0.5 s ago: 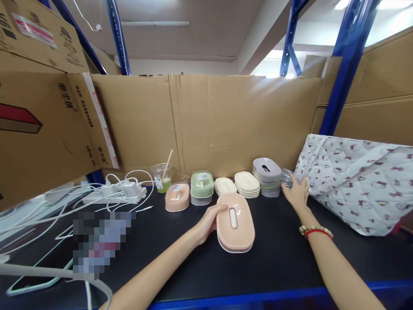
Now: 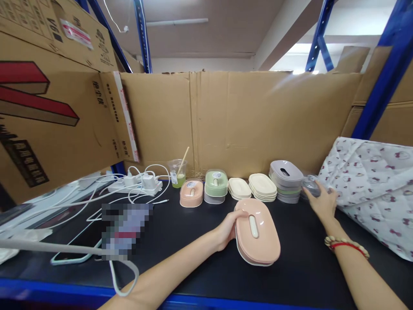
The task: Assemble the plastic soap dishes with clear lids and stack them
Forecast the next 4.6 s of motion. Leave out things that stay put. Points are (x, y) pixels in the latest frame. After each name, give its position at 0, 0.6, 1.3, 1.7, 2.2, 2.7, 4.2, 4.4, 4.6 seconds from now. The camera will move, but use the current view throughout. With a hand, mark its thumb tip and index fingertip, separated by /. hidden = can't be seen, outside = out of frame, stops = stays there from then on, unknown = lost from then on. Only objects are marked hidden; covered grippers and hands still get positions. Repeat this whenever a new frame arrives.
pink soap dish: (257, 231) (227, 189) (226, 193) (231, 196) (231, 198) (224, 181) (195, 184) stops
clear lid with sticker: (285, 180) (242, 173) (228, 185) (232, 191) (231, 195) (223, 181) (196, 181) stops
left hand: (247, 213)/(255, 216) (221, 178)/(223, 174) (222, 182)/(222, 178) (228, 186)/(222, 176) (217, 177)/(219, 181) (218, 177)/(220, 178) (192, 179)/(187, 184) stops

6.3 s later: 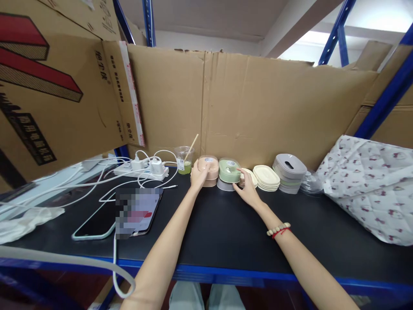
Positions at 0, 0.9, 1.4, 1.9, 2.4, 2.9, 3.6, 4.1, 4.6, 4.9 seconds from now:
green soap dish with lid: (229, 170) (236, 169) (241, 168) stops
cream soap dish tray: (250, 177) (228, 160) (221, 171) (225, 170) (220, 173) (225, 168) (228, 173) (228, 171) (229, 173) (232, 171)
lavender soap dish shell: (290, 165) (290, 165) (290, 165) (284, 152) (226, 162) (227, 166) (226, 173) (224, 172) (223, 172) (227, 173)
left hand: (209, 164)/(197, 160) (220, 158)/(224, 159) (208, 163)/(212, 160) (214, 160)/(215, 157) (220, 157)/(224, 155) (219, 164)/(218, 164) (219, 161)/(219, 160) (210, 161)/(212, 159) (210, 163)/(212, 159) (213, 163)/(216, 160)
right hand: (233, 183)/(235, 169) (234, 176)/(227, 171) (280, 170)/(288, 162) (272, 165)/(279, 162) (227, 179)/(233, 171) (238, 170)/(237, 163) (255, 164)/(249, 169) (311, 185)/(315, 186) (302, 179)/(316, 178) (303, 180)/(316, 175)

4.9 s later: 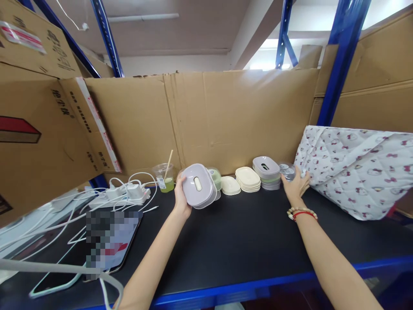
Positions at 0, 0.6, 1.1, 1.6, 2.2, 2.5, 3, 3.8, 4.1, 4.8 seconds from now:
cream soap dish tray: (197, 183) (209, 182) hidden hidden hidden hidden hidden hidden hidden hidden
lavender soap dish shell: (198, 185) (209, 183) (205, 182) (209, 187) (214, 193) (217, 201) (217, 202) (212, 192) (215, 189) (213, 188)
clear lid with sticker: (288, 171) (287, 155) (205, 175) (209, 184) (213, 191) (217, 201) (218, 202) (213, 190) (215, 187) (213, 186)
left hand: (187, 177)/(189, 173) (198, 177)/(204, 175) (192, 174)/(206, 171) (206, 179)/(208, 176) (210, 178)/(212, 178) (221, 188)/(217, 180) (223, 189)/(218, 180) (202, 175)/(206, 175) (200, 174)/(212, 175) (205, 175)/(208, 173)
right hand: (281, 174)/(292, 167) (281, 159)/(290, 158) (214, 190)/(218, 178) (219, 183)/(217, 174) (219, 180)/(215, 174) (220, 181)/(216, 177) (221, 180)/(217, 180) (207, 203)/(209, 178) (212, 194)/(211, 178) (211, 197)/(211, 179)

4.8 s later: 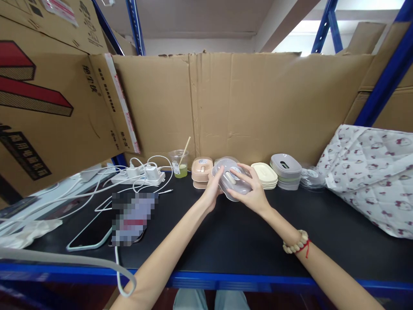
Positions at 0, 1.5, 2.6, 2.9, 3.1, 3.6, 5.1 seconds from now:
lavender soap dish shell: (230, 179) (203, 201) (191, 197) (200, 197) stops
clear lid with sticker: (231, 177) (203, 197) (191, 194) (200, 193) stops
lavender soap dish shell: (286, 164) (286, 164) (290, 156) (282, 150) (267, 149) (222, 170) (229, 179)
cream soap dish tray: (265, 172) (265, 172) (265, 172) (265, 172) (265, 172) (265, 172) (227, 178)
left hand: (224, 165)/(226, 164) (214, 169)/(218, 174) (218, 187)/(206, 176) (220, 201)/(215, 179) (228, 184)/(218, 170) (217, 168)/(215, 165) (224, 166)/(221, 168)
right hand: (228, 188)/(229, 170) (216, 200)/(214, 193) (281, 166)/(281, 161) (274, 163)/(275, 158) (262, 165)/(263, 158) (245, 178)/(245, 165) (234, 177)/(230, 184)

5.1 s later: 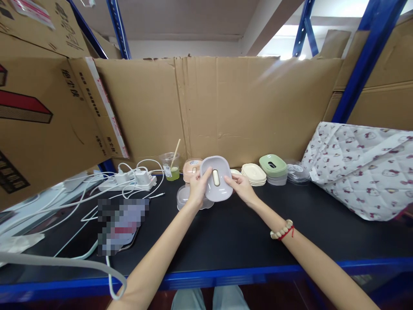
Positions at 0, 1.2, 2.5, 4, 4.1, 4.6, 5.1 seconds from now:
clear lid with sticker: (298, 171) hidden (219, 166) (218, 173) (219, 175) (218, 172) (214, 169)
left hand: (214, 166)/(211, 168) (210, 170)/(211, 167) (211, 167)/(218, 165) (213, 164)/(211, 165) (213, 164)/(211, 166) (209, 165)/(209, 165) (205, 162)/(203, 164)

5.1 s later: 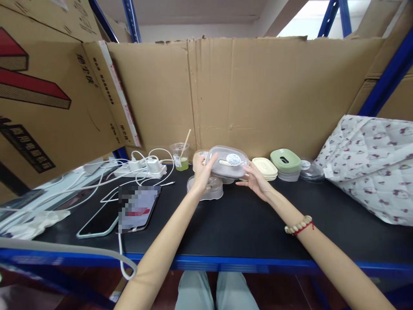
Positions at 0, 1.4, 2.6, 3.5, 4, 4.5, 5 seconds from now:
lavender soap dish shell: (227, 164) (200, 178) stops
clear lid with sticker: (228, 159) (199, 172) stops
cream soap dish tray: (265, 166) (262, 166) (226, 163) (234, 169) (237, 173) (214, 160) (230, 170)
green soap dish shell: (285, 159) (285, 159) (285, 160) (233, 146) (246, 150) (258, 154) (248, 164)
left hand: (217, 153)/(214, 155) (219, 165)/(226, 167) (215, 151)/(221, 152) (229, 156)/(224, 153) (233, 160)/(229, 157) (209, 151)/(208, 154) (220, 154)/(224, 155)
right hand: (239, 168)/(238, 159) (265, 178)/(259, 173) (281, 169)/(281, 166) (237, 176)/(249, 150) (246, 166)/(243, 151) (276, 150)/(254, 155) (256, 156)/(246, 159)

